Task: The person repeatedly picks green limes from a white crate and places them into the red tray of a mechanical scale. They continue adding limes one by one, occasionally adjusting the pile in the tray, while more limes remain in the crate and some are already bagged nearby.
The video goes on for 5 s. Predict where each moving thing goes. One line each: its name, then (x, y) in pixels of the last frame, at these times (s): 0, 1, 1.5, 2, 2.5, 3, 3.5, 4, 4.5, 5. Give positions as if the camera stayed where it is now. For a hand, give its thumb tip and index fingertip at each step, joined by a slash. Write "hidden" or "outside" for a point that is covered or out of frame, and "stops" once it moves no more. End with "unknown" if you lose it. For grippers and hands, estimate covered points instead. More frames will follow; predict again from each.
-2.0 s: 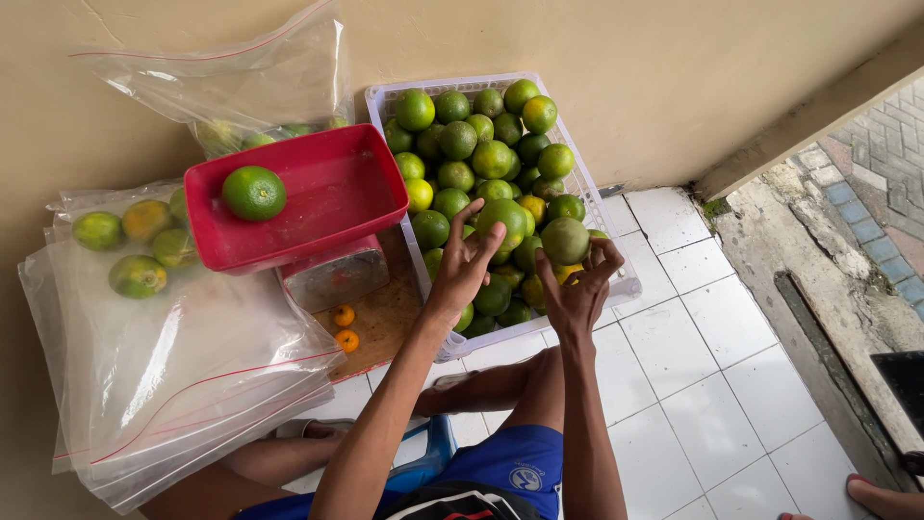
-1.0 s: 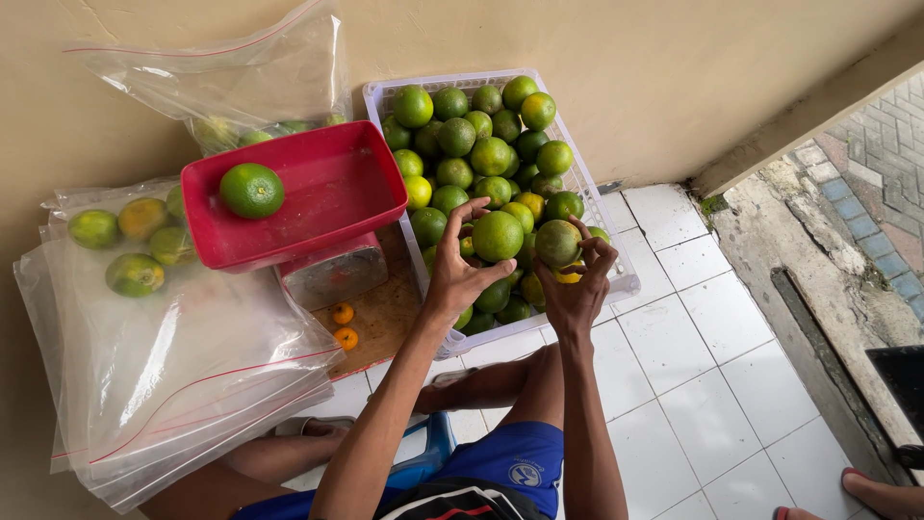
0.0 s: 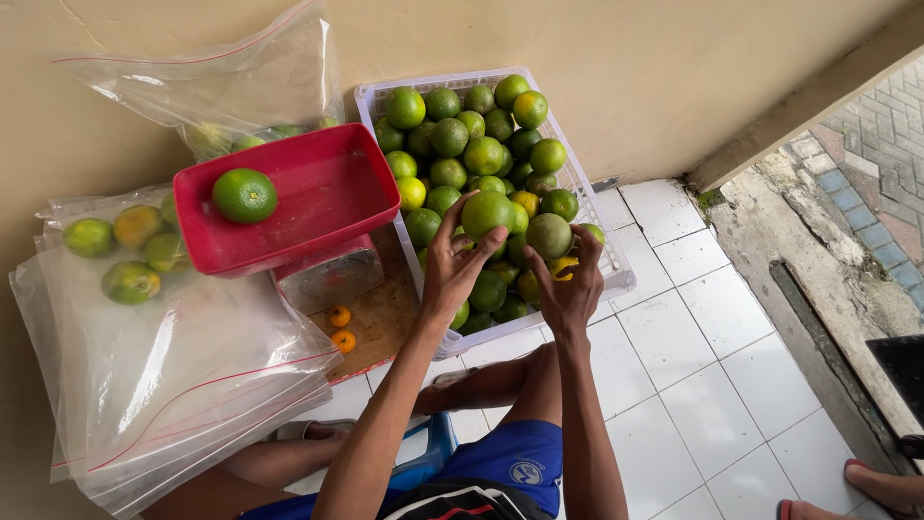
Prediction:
bright yellow-green lime: (487, 215) (497, 230) (478, 232) (485, 226) (498, 231) (498, 249) (501, 249) (501, 239) (473, 216) (293, 159)
mottled olive-green lime: (549, 235) (564, 246) (556, 238) (554, 246) (558, 248) (564, 242) (554, 262) (555, 245) stops
left hand: (507, 233)/(478, 190) (520, 254)/(481, 202) (453, 221)/(486, 232) (462, 212)/(504, 240) (520, 249)/(478, 194) (506, 275)/(495, 224) (509, 275)/(496, 226) (511, 263)/(491, 219) (481, 250)/(454, 185) (302, 194)/(286, 132)
right hand: (526, 246)/(577, 229) (570, 246)/(583, 229) (535, 253)/(577, 216) (540, 245)/(571, 227) (540, 242)/(587, 229) (548, 256)/(589, 226) (586, 244)/(562, 248) (541, 241)/(583, 230) (532, 258)/(568, 228) (534, 258)/(568, 226)

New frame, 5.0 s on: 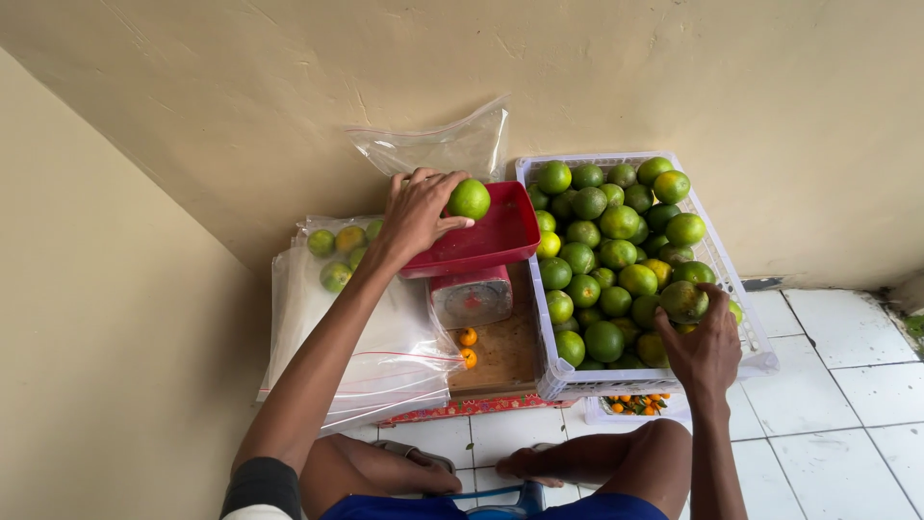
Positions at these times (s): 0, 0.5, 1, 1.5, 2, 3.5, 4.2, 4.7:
mottled olive-green lime: (683, 302) (682, 302) (683, 298) (669, 247) hidden (657, 246) stops
large green lime: (619, 222) (619, 222) (619, 222) (619, 222) (619, 222) (702, 311) stops
left hand: (469, 224)/(469, 179) (467, 230)/(469, 195) (475, 234)/(483, 185) (599, 302)/(604, 282) (586, 299)/(596, 280) (600, 240)/(577, 232) (610, 241)/(593, 214) (612, 239)/(592, 215)
right hand: (660, 315)/(701, 290) (659, 313)/(700, 290) (658, 303)/(703, 282) (658, 270)/(664, 235) (611, 236)/(635, 208) (669, 304)/(712, 291) stops

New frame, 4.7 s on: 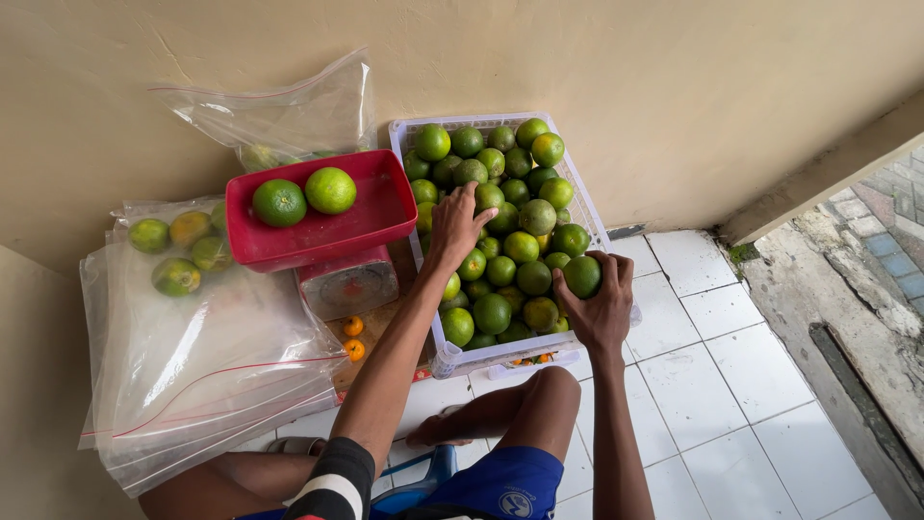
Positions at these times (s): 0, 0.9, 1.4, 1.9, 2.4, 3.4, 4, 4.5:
large green lime: (580, 276) (589, 276) (568, 275) (569, 261) (562, 271) (557, 271) (537, 263) (551, 264)
dull green lime: hidden (504, 205) (482, 246) (495, 252) (495, 249) (501, 252) (490, 245) (495, 243)
left hand: (497, 208)/(476, 184) (489, 198)/(497, 200) (511, 241)/(502, 242) (488, 227)/(506, 261) (521, 265)/(496, 223) (497, 235)/(501, 235) (466, 224)/(505, 252) (488, 239)/(493, 228)
right hand: (553, 273)/(588, 256) (565, 268)/(594, 255) (597, 253)/(566, 249) (561, 268)/(580, 237) (589, 252)/(571, 241) (594, 264)/(563, 252) (523, 279)/(564, 248) (562, 259)/(574, 239)

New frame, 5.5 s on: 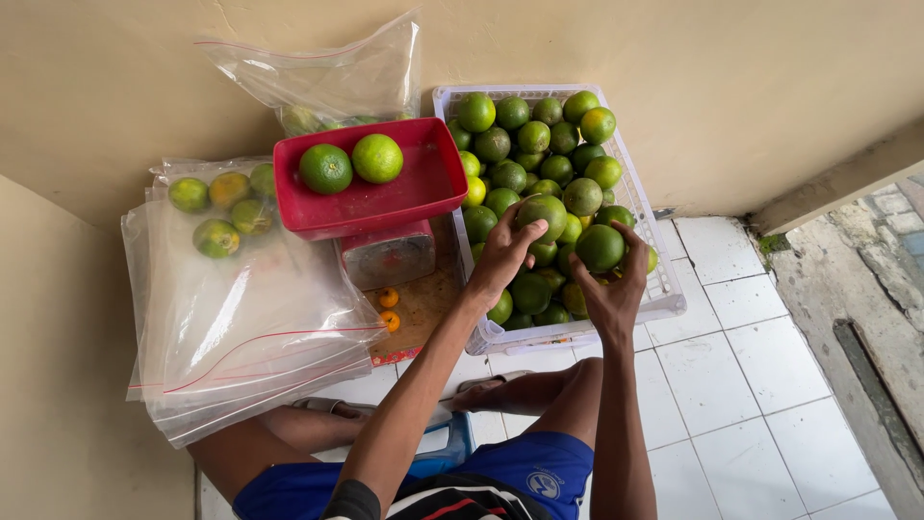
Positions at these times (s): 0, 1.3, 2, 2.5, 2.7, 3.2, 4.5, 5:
left hand: (546, 221)/(538, 199) (539, 223)/(540, 203) (569, 241)/(553, 203) (544, 214)/(546, 208) (540, 208)/(547, 205) (536, 210)/(557, 234) (525, 195)/(553, 216) (554, 226)/(543, 204)
right hand: (572, 257)/(615, 221) (587, 259)/(605, 226) (595, 251)/(618, 236) (612, 241)/(617, 220) (593, 241)/(614, 220) (605, 248)/(613, 234) (628, 248)/(625, 222) (572, 261)/(622, 224)

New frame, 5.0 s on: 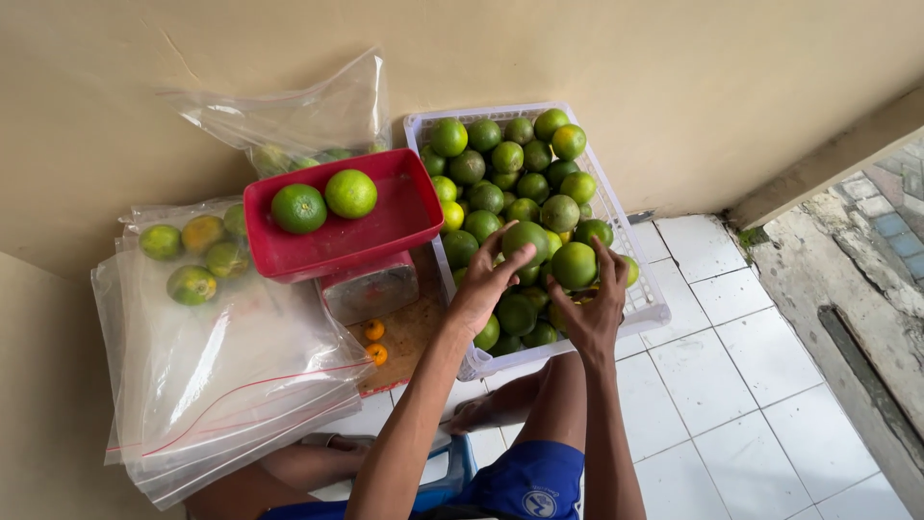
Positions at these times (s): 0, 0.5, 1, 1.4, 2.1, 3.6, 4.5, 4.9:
large green lime: (573, 264) (576, 280) (599, 260) (599, 259) (586, 266) (400, 171) (395, 179) (397, 178)
dull green lime: (524, 244) (511, 246) (531, 247) (536, 256) (537, 279) stops
left hand: (531, 243)/(519, 220) (515, 227)/(514, 223) (532, 239)/(526, 229) (552, 273)/(519, 240) (580, 306)/(562, 236) (390, 203)/(405, 147) (393, 211)/(399, 155) (401, 203)/(398, 158)
right hand: (553, 275)/(599, 235) (612, 266)/(584, 250) (629, 250)/(600, 246) (572, 256)/(629, 248) (631, 252)/(585, 259) (571, 267)/(562, 268) stops

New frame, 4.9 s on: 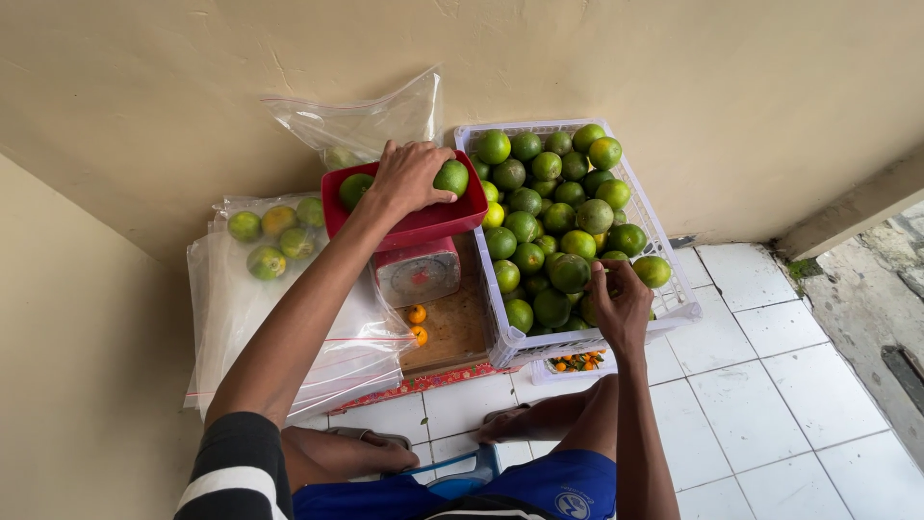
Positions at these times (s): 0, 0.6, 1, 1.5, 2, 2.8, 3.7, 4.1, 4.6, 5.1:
left hand: (451, 199)/(451, 161) (434, 208)/(442, 156) (417, 206)/(420, 168) (433, 205)/(438, 163) (425, 199)/(439, 163) (446, 204)/(454, 156) (528, 194)/(544, 165) (564, 233)/(577, 219) (562, 241)/(571, 218) (558, 231)/(565, 201)
right hand: (599, 262)/(594, 264) (600, 263)/(595, 265) (599, 263)/(595, 266) (599, 264)/(595, 266) (600, 263)/(594, 266) (599, 264)/(594, 267) (624, 262)/(617, 256) (680, 240)/(672, 233) (626, 250)/(631, 230) (631, 255)/(628, 227)

